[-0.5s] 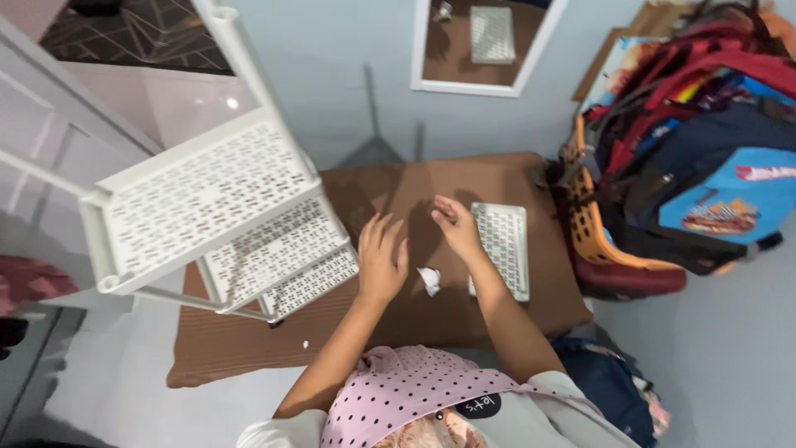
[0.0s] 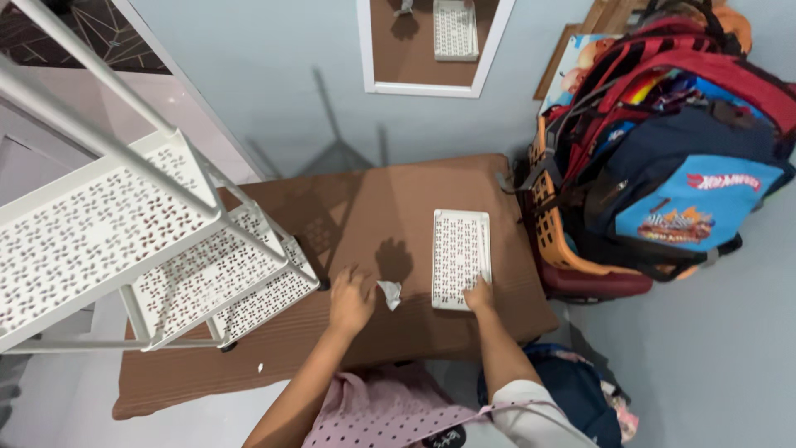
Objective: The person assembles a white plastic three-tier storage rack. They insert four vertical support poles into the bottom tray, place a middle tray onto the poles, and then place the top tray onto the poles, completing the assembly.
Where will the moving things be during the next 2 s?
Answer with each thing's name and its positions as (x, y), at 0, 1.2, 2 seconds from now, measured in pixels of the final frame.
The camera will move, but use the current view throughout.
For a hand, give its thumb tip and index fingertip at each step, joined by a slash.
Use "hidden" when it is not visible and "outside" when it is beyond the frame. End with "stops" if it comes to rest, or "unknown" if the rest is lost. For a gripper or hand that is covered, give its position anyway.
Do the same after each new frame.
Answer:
white plastic support pole: (483, 255) (371, 243) outside
left hand: (373, 288)/(367, 272) (385, 251)/(357, 219) outside
right hand: (460, 285)/(475, 269) (385, 259)/(389, 243) (54, 339)/(43, 327)

